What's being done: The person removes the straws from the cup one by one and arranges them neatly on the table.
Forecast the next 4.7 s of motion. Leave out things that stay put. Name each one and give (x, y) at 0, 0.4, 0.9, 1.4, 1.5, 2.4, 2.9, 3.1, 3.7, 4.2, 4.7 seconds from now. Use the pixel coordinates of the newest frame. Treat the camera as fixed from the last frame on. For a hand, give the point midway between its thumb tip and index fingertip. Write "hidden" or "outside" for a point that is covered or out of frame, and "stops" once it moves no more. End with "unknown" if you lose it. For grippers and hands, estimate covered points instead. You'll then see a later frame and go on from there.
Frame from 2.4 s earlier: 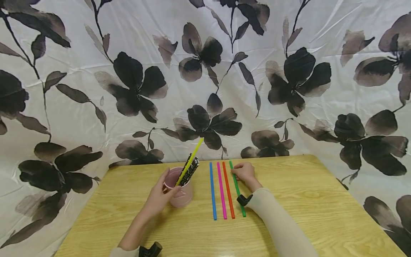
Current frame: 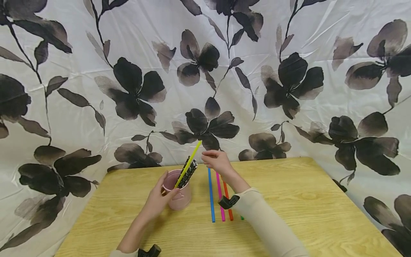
yellow straw: (187, 166) (187, 166) (185, 167) (193, 153) (197, 154) (232, 162) (240, 169) (241, 171) (244, 183) (244, 188) (243, 191)
right hand: (197, 155) (189, 155) (182, 156) (195, 139) (199, 136) (224, 136) (230, 145) (231, 149) (232, 161) (233, 167) (231, 170)

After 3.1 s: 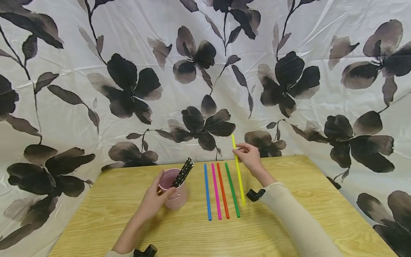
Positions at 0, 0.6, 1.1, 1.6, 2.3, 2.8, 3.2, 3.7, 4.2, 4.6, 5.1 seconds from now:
yellow straw: (238, 169) (240, 181) (241, 186) (240, 189) (240, 188) (239, 188) (239, 188) (240, 190) (240, 191) (234, 182) (234, 182)
right hand: (227, 148) (229, 160) (229, 165) (228, 168) (228, 169) (228, 170) (228, 169) (228, 171) (228, 170) (220, 164) (196, 166)

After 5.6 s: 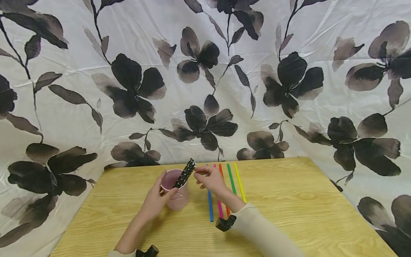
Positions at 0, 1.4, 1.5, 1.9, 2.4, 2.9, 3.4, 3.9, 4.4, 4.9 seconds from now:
black and white striped straw: hidden (190, 172) (194, 165) (212, 153) (231, 154) (240, 158) (246, 166) (248, 174) (250, 178) (248, 178)
right hand: (189, 172) (191, 159) (194, 154) (206, 137) (222, 134) (229, 139) (234, 147) (237, 156) (239, 162) (237, 165)

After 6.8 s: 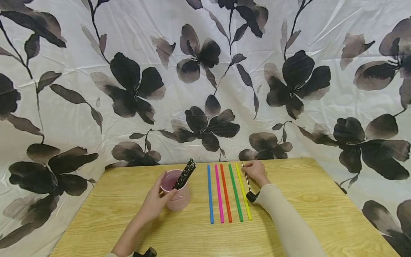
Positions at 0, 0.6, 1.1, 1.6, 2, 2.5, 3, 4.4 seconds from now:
plain black straw: hidden hidden hidden hidden hidden (185, 179) (189, 172) (246, 165)
right hand: (236, 167) (230, 161) (205, 164) (190, 170) (185, 172) (180, 177) (187, 167) (238, 148)

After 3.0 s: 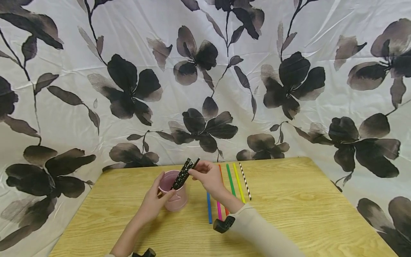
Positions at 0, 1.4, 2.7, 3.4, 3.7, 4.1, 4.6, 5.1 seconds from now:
plain black straw: (188, 173) (245, 165) (252, 178) stops
right hand: (185, 168) (236, 149) (241, 164) stops

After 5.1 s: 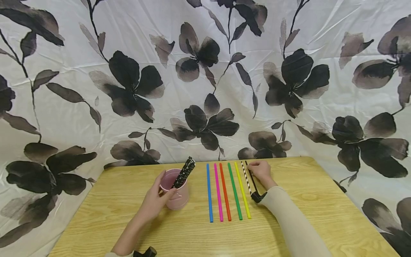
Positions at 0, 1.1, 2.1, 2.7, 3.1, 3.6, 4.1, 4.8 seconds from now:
black speckled straw: hidden hidden (182, 178) (199, 163) (221, 156) (246, 161) (256, 169) (258, 175)
right hand: (241, 164) (191, 169) (182, 170) (202, 148) (221, 136) (236, 141) (244, 149) (246, 159)

